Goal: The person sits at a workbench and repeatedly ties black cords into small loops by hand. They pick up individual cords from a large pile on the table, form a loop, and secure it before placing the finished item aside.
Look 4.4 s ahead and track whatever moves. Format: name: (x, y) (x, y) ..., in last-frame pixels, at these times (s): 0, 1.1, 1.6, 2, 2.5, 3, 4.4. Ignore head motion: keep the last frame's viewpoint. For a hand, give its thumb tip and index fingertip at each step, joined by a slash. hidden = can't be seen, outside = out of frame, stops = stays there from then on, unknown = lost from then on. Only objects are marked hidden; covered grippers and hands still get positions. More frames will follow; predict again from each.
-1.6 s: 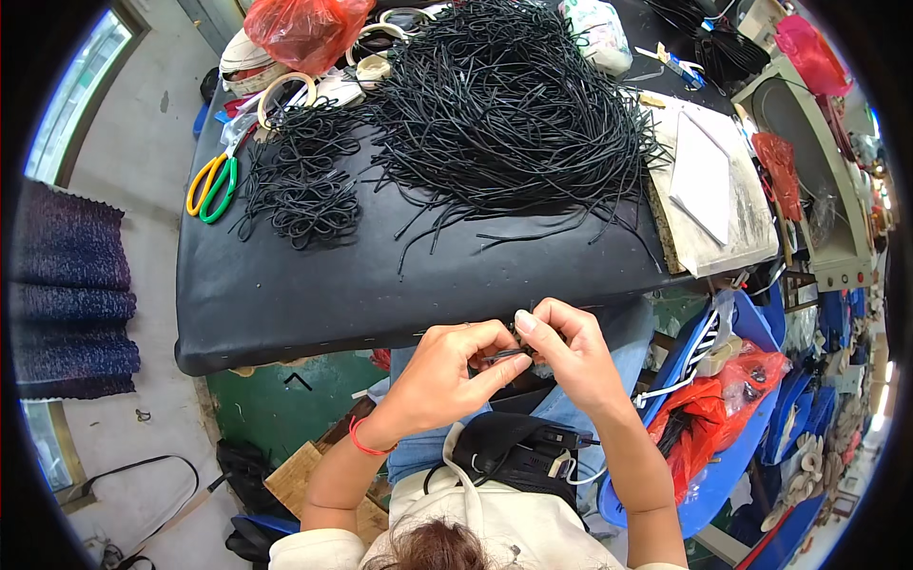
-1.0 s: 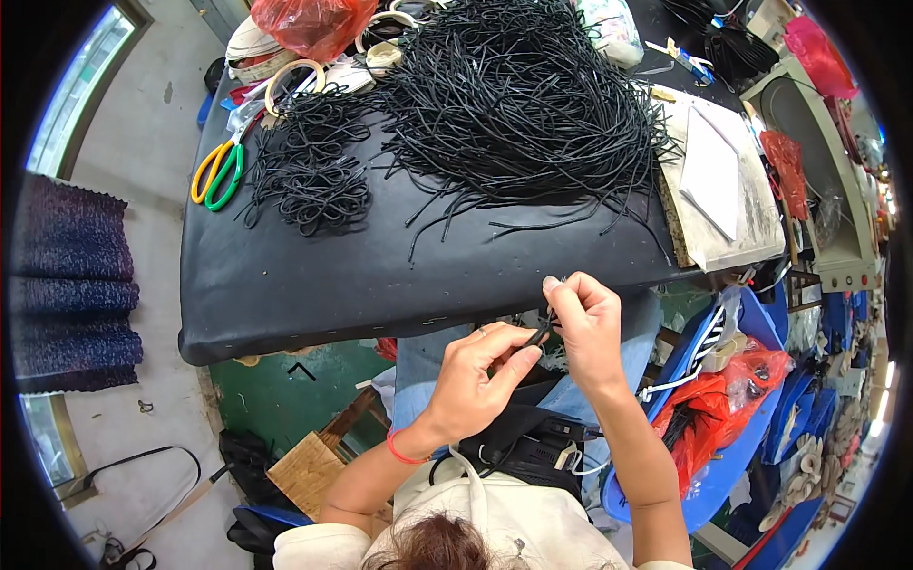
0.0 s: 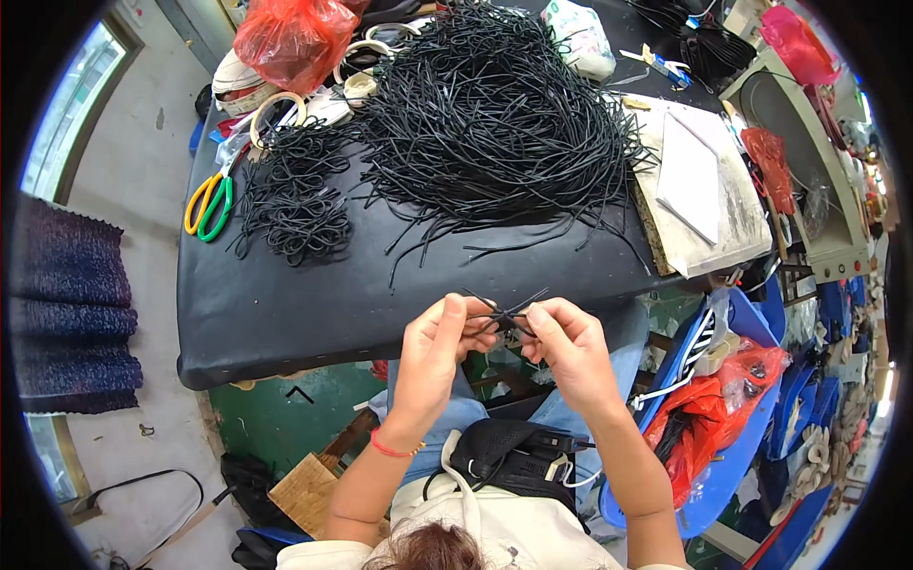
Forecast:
black cord: (504, 318) (501, 312) (524, 342) (518, 326) hidden hidden hidden
left hand: (469, 307)/(489, 307) (501, 321)/(513, 310) (517, 347)/(524, 330) (488, 327)/(487, 313) (307, 254)/(285, 257) (284, 253)/(243, 257) (393, 302)/(325, 287)
right hand: (533, 310)/(520, 320) (556, 282)/(521, 286) (534, 312)/(532, 311) (538, 299)/(538, 295) (694, 310)/(689, 309) (754, 278)/(750, 280) (849, 217)/(858, 233)

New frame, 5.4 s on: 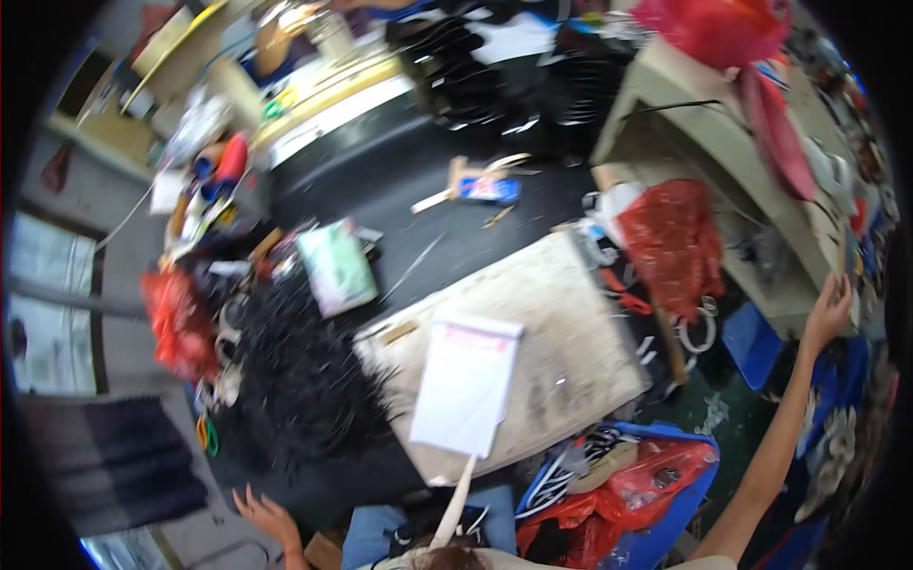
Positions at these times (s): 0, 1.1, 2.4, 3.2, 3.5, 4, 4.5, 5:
black cord: hidden (338, 469) (318, 510) (337, 518) (349, 525) (341, 523) (341, 519) (344, 527)
left hand: (263, 499)/(245, 490) (330, 477)/(330, 472) (320, 514)/(324, 508) (339, 522)/(345, 522) (346, 532)/(350, 527) (338, 525)/(342, 517) (342, 524)/(338, 513) (349, 529)/(344, 519)
right hand: (825, 272)/(836, 273) (366, 497)/(368, 492) (329, 519)/(321, 517) (357, 530)/(347, 527) (355, 527)/(355, 524) (347, 538)/(341, 530) (346, 527)/(350, 527) (345, 523)/(351, 517)

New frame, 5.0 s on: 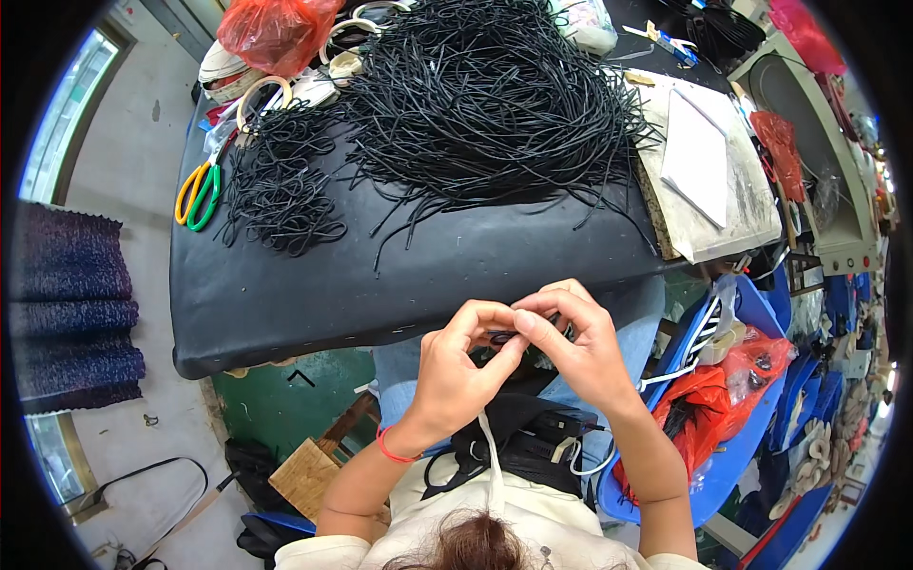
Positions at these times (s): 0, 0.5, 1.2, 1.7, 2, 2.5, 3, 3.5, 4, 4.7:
black cord: (505, 336) (539, 336) (527, 342) (526, 313) (523, 314) (512, 293) (539, 328) (532, 293) (536, 311) (416, 259)
left hand: (522, 338)/(514, 315) (527, 358)/(527, 342) (527, 356)/(533, 346) (521, 327)/(527, 320) (517, 323)/(523, 325) (510, 288)/(526, 279) (537, 325)/(552, 336) (514, 293)/(528, 283) (522, 312)/(529, 303) (407, 268)/(415, 261)
right hand: (524, 319)/(533, 308) (568, 279)/(555, 293) (538, 308)/(545, 336) (537, 293)/(536, 308) (536, 325)/(531, 320) (544, 329)/(540, 318) (561, 280)/(535, 306) (599, 284)/(557, 285) (546, 285)/(543, 303) (535, 250)/(539, 238)

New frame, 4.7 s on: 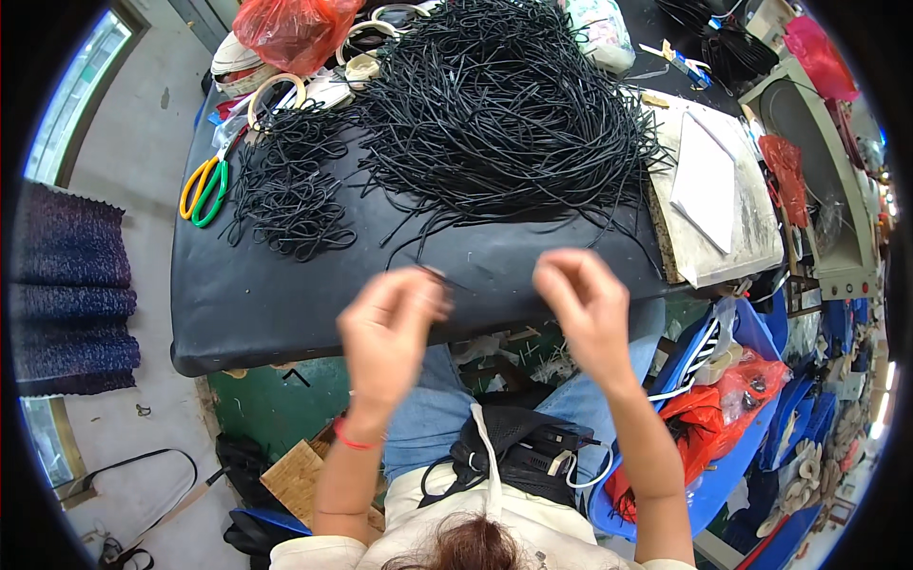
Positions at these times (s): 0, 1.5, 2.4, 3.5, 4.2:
black cord: hidden (495, 293) (510, 333) (518, 320) (513, 351)
left hand: (419, 282)/(426, 276) (488, 298)/(499, 291) (498, 338)/(507, 332) (503, 330)/(507, 312) (519, 362)/(518, 334)
right hand: (547, 271)/(552, 259) (515, 314)/(513, 292) (548, 331)/(543, 315) (521, 349)/(520, 339) (523, 323)/(521, 322)

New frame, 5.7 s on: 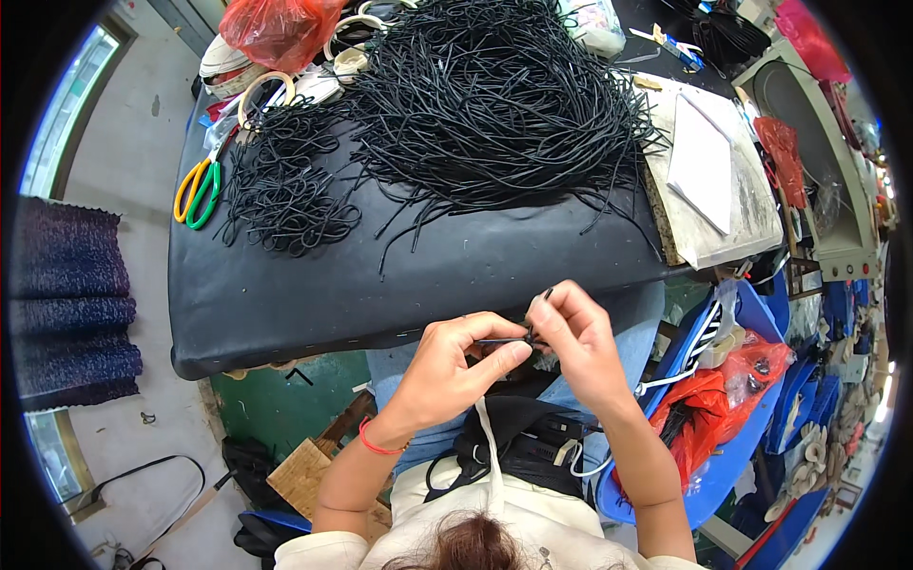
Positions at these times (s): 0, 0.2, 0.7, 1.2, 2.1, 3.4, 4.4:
black cord: (529, 338) (519, 335) (530, 309) (529, 309) (525, 318) hidden hidden
black cord: hidden hidden hidden hidden hidden (473, 279) (488, 314)
left hand: (525, 351)/(525, 340) (519, 350)/(520, 346) (522, 326)/(524, 318) (522, 319)/(525, 321) (523, 329)/(521, 319) (472, 304)/(490, 291) (478, 312)/(484, 313)
right hand: (530, 310)/(538, 330) (526, 317)/(543, 341) (545, 280)/(547, 301) (537, 324)/(534, 317) (526, 298)/(539, 313) (530, 273)/(531, 254) (536, 320)/(531, 303)

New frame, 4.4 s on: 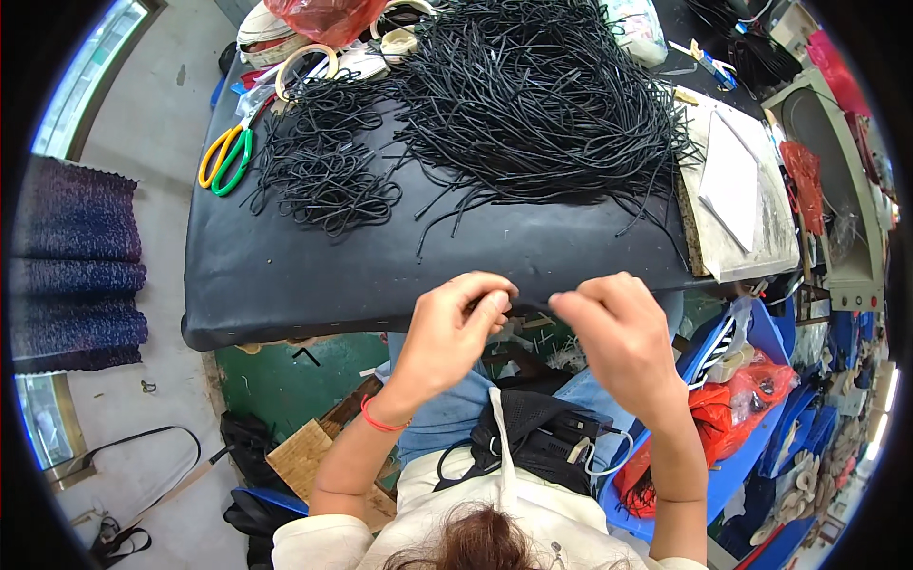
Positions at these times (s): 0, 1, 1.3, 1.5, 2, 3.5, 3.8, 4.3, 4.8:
black cord: (525, 305) (535, 285) (511, 315) (528, 322) (538, 321) (527, 289) (528, 283) (550, 318) (539, 280)
left hand: (514, 303)/(519, 304) (524, 303)/(520, 280) (532, 317)/(524, 296) (536, 331)/(535, 312) (539, 333)/(535, 333) (515, 291)/(526, 287) (529, 291)/(546, 285) (538, 309)/(555, 315) (534, 291)/(544, 282)
right hand: (573, 315)/(571, 298) (533, 304)/(544, 305) (534, 300)/(542, 295) (537, 294)/(535, 292) (547, 292)/(546, 315) (546, 312)/(533, 303) (567, 290)/(569, 273) (574, 265)/(553, 291) (614, 264)/(586, 257)

